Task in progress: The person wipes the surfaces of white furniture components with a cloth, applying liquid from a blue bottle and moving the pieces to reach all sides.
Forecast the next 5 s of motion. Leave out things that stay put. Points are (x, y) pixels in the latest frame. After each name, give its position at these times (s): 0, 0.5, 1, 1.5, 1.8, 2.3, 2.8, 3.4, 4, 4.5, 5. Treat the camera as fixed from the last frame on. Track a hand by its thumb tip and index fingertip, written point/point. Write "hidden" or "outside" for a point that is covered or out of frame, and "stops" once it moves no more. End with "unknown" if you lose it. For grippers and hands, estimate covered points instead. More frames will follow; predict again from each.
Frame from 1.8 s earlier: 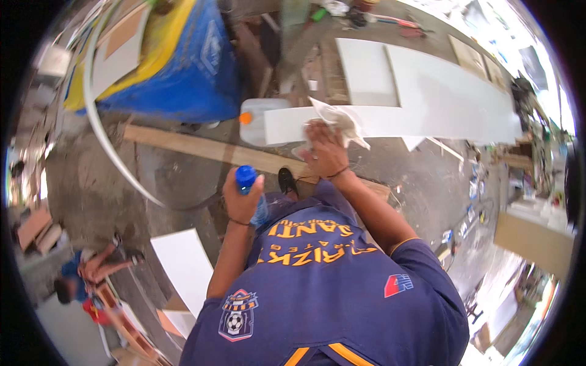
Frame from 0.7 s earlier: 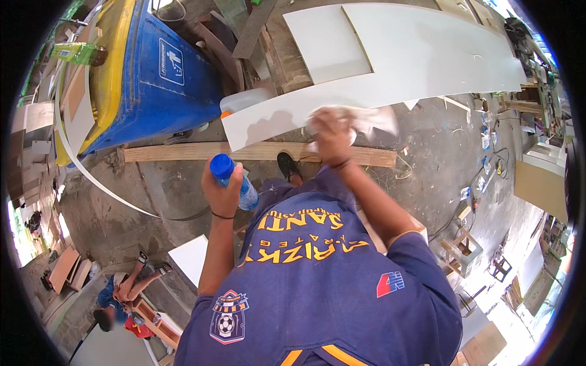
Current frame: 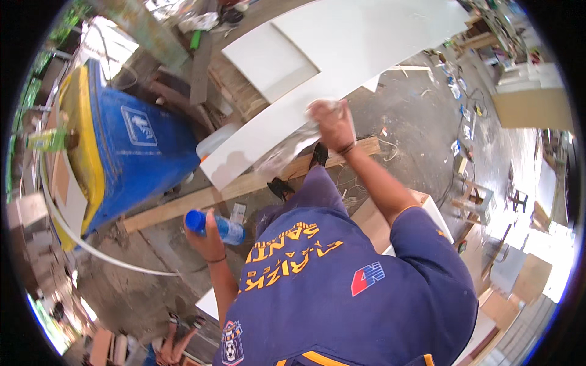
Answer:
blue plastic bottle: (215, 228) (225, 198) (277, 151) (295, 131) (285, 111) (275, 106) (269, 111) stops
white cloth: (307, 137) (360, 99) (368, 91) (410, 80) (355, 99) (386, 96) (347, 107) (348, 101) (343, 110) (333, 114) (328, 116)
left hand: (208, 213)/(200, 213) (223, 189)/(212, 180) (279, 141)/(266, 132) (296, 119)/(285, 112) (283, 100)/(273, 90) (289, 119)/(268, 91) (282, 124)/(263, 92) (284, 121)/(267, 90) (287, 122)/(270, 91) stops
right hand: (323, 124)/(311, 110) (367, 95)/(363, 83) (382, 82)/(379, 75) (402, 71)/(400, 62) (350, 111)/(343, 102) (371, 89)/(369, 84) (362, 96)/(364, 88) (346, 107)/(347, 99) (360, 93)/(365, 93) (340, 108)/(345, 109) (342, 104)/(347, 104)

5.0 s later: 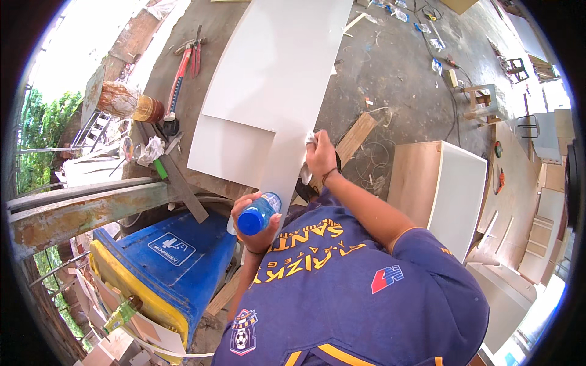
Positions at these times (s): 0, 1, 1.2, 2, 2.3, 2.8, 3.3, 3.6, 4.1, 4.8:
blue plastic bottle: (259, 213) (260, 207) (260, 209) (262, 214) (266, 217) (271, 216) (271, 217) (267, 217) (267, 218) (264, 212)
white cloth: (308, 156) (318, 140) (313, 150) (312, 159) (316, 147) (314, 155) (312, 156) (316, 145) (318, 135) (318, 141)
left hand: (280, 216)/(248, 199) (283, 208)/(253, 193) (283, 208)/(252, 195) (286, 210)/(254, 200) (292, 213)/(258, 202) (293, 211)/(259, 199) (292, 206)/(262, 195) (291, 207)/(261, 194) stops
right hand: (312, 136)/(317, 132) (321, 110)/(323, 108) (316, 131)/(318, 130) (312, 148)/(315, 144) (318, 135)/(323, 132) (316, 138)/(321, 135) (313, 148)/(318, 144) (322, 115)/(323, 109) (314, 145)/(314, 138) (321, 108)/(322, 103)

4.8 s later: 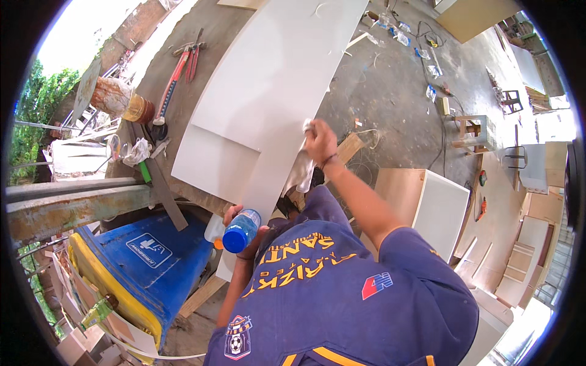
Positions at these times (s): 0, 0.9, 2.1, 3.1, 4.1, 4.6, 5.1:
blue plastic bottle: (242, 230) (267, 184) (298, 91) (304, 56) (346, 45) (322, 26) (300, 36)
white cloth: (301, 163) (330, 84) (346, 68) (342, 62) (363, 41) (360, 29) (368, 4)
left hand: (269, 227)/(237, 209) (294, 180)/(268, 170) (322, 99)/(302, 83) (322, 69)/(304, 53) (346, 58)/(330, 46) (335, 37)/(317, 28) (317, 39)/(303, 31)
right hand: (308, 130)/(310, 125) (341, 43)/(341, 43) (344, 34)/(339, 27) (345, 61)/(338, 49) (371, 32)/(364, 31) (352, 43)/(349, 33) (360, 14)/(357, 7)

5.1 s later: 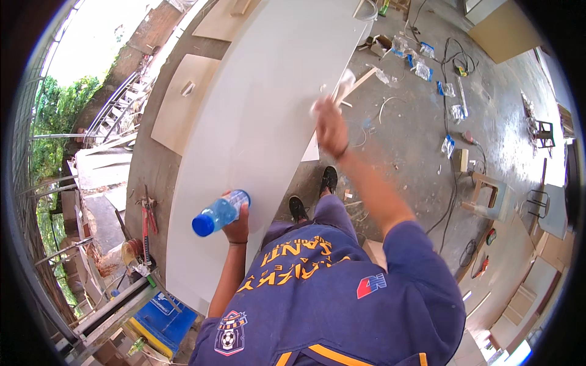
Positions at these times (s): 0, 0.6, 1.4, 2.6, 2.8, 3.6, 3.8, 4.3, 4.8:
blue plastic bottle: (222, 212) (217, 207) (230, 216) (247, 222) (273, 239) (345, 289) (367, 301) (353, 293) (299, 271)
white cloth: (337, 94) (343, 84) (368, 67) (349, 83) (352, 89) (314, 99) (304, 104) (322, 243) (341, 35)
left hand: (245, 203)/(228, 194) (243, 190)/(221, 188) (253, 194)/(232, 193) (267, 193)/(251, 199) (286, 208)/(264, 218) (339, 269)/(325, 289) (356, 286)/(349, 302) (342, 276)/(334, 293) (298, 252)/(280, 269)
right hand: (320, 119)/(316, 107) (320, 110)/(315, 99) (339, 96)/(331, 83) (335, 112)/(319, 99) (353, 48)/(345, 35) (281, 61)/(273, 49) (241, 103)/(232, 92) (300, 252)/(291, 256) (293, 16)/(289, 8)

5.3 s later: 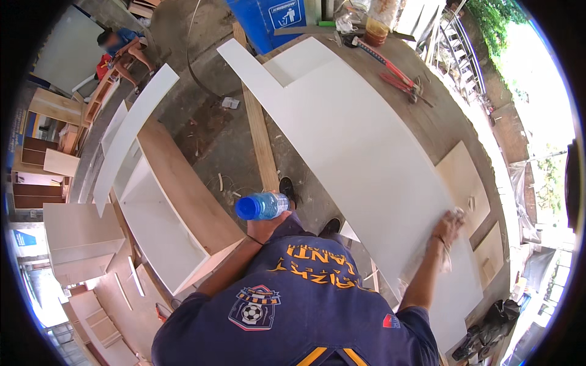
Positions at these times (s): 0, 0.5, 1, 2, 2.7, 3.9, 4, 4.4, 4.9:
blue plastic bottle: (262, 206) (237, 187) (271, 131) (461, 99) (465, 114) stops
white cloth: (438, 252) (327, 124) (270, 126) (448, 120) (449, 133) (449, 133) (449, 133) hidden hidden
large notched white panel: (371, 178) (371, 178) (371, 178) (371, 178) (371, 178) (345, 125) (339, 121) (282, 131) (225, 155)
left hand: (288, 215)/(273, 195) (252, 195)/(240, 177) (288, 167)/(280, 144) (313, 168)/(317, 171) (316, 162)/(320, 169) (316, 152)/(331, 165) (310, 148)/(327, 161) (256, 154)/(283, 159) (217, 177)/(238, 176)
right hand: (448, 212)/(458, 210) (271, 108)/(273, 101) (272, 147)/(275, 110) (467, 94)/(479, 95) (469, 121)/(495, 136) (417, 145)/(438, 147) (412, 143)/(434, 140) (336, 113)/(359, 105) (269, 149)/(289, 139)

